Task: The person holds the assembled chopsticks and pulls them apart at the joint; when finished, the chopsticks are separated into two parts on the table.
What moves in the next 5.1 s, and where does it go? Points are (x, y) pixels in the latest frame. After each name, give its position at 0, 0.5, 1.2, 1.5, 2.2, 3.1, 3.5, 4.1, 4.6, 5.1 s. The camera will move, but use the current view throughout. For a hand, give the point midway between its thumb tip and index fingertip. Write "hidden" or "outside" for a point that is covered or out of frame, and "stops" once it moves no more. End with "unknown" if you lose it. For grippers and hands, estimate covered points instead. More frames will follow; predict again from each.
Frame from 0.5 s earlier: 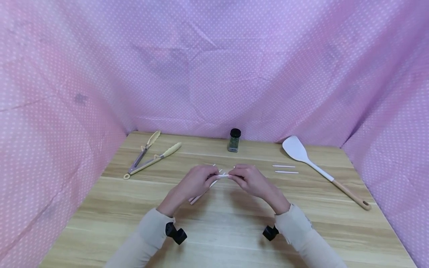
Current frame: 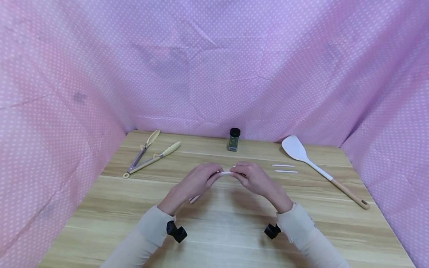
white chopstick, thick half: (219, 174) (171, 150) (204, 159) (224, 169) (247, 182) (248, 180) (249, 180) (240, 181) stops
white chopstick, thin half: (231, 173) (281, 163) (285, 171) (288, 174) (288, 179) (287, 178) (286, 178) (289, 178) stops
left hand: (221, 176) (171, 155) (204, 162) (222, 172) (246, 184) (248, 182) (248, 181) (235, 175) (217, 178) (204, 189)
right hand: (228, 176) (278, 167) (284, 173) (289, 177) (288, 180) (288, 179) (286, 178) (271, 170) (253, 168) (237, 171)

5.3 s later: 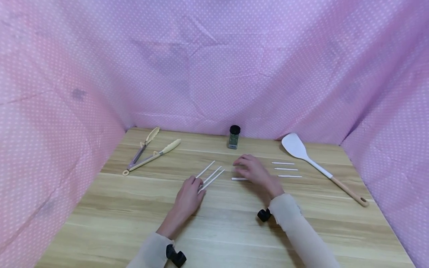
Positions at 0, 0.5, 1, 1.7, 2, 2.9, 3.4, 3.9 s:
white chopstick, thick half: (202, 189) (200, 192) (199, 192) (197, 188) (199, 181) (216, 173) (223, 172) (225, 170)
white chopstick, thin half: (216, 177) (216, 177) (216, 180) (216, 178) (218, 174) (230, 171) (233, 171) (234, 170)
left hand: (202, 190) (196, 195) (194, 198) (192, 191) (193, 183) (213, 175) (222, 174) (222, 173)
right hand: (233, 169) (223, 173) (221, 175) (221, 176) (223, 174) (229, 173) stops

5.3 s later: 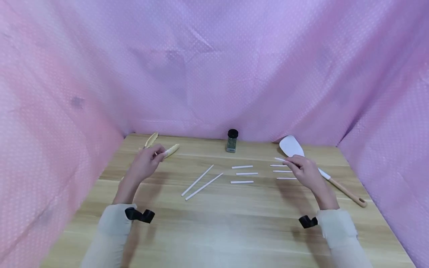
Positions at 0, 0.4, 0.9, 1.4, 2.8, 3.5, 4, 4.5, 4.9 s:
white chopstick, thick half: (164, 153) (191, 163) (223, 176) (241, 189) (249, 194) (243, 194) stops
white chopstick, thin half: (284, 160) (284, 163) (289, 170) (292, 178) (291, 188) stops
left hand: (165, 157) (192, 166) (220, 178) (238, 191) (247, 195) (237, 184) (215, 180) (201, 184) (199, 188)
right hand: (282, 165) (285, 166) (289, 172) (293, 181) (293, 190) (290, 181) (268, 174) (241, 172) (228, 171)

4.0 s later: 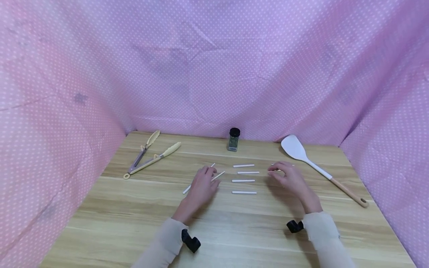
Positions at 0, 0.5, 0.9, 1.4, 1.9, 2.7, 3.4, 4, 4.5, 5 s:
white chopstick, thick half: hidden hidden hidden (200, 189) (199, 190) (199, 186) (204, 176) (210, 173) (214, 172) (216, 171)
white chopstick, thin half: (217, 177) (217, 177) (217, 177) (214, 179) (214, 179) (214, 178) (218, 173) (222, 172) (224, 171) (225, 170)
left hand: (216, 178) (202, 182) (200, 186) (200, 188) (197, 191) (195, 187) (202, 177) (211, 176) (213, 175) (216, 174)
right hand: (269, 173) (243, 170) (229, 170) (217, 177) (216, 178) (216, 178) (217, 174) stops

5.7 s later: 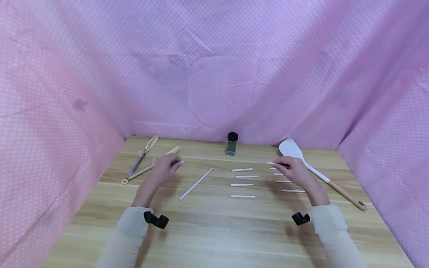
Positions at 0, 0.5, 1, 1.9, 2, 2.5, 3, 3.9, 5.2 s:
white chopstick, thick half: (178, 163) (211, 178) (236, 199) (245, 214) (245, 214) (245, 215) (234, 215) stops
white chopstick, thin half: (276, 165) (283, 174) (294, 189) (297, 201) (298, 201) (298, 202) (302, 203) stops
left hand: (179, 164) (211, 179) (236, 200) (247, 215) (247, 216) (247, 214) (227, 192) (190, 182) (190, 191)
right hand: (274, 166) (285, 175) (295, 190) (297, 204) (297, 204) (297, 204) (293, 189) (246, 169) (204, 176)

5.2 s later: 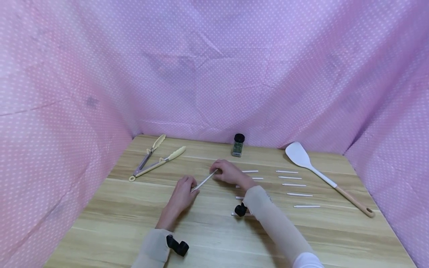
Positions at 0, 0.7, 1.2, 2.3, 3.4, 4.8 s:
white chopstick, assembled from two halves: (203, 182) (204, 183) (206, 179) (215, 176) (218, 175) (221, 173)
left hand: (195, 191) (193, 189) (193, 185) (209, 179) (213, 180) (211, 176)
right hand: (209, 176) (211, 179) (214, 177) (218, 176) (221, 178) (227, 175)

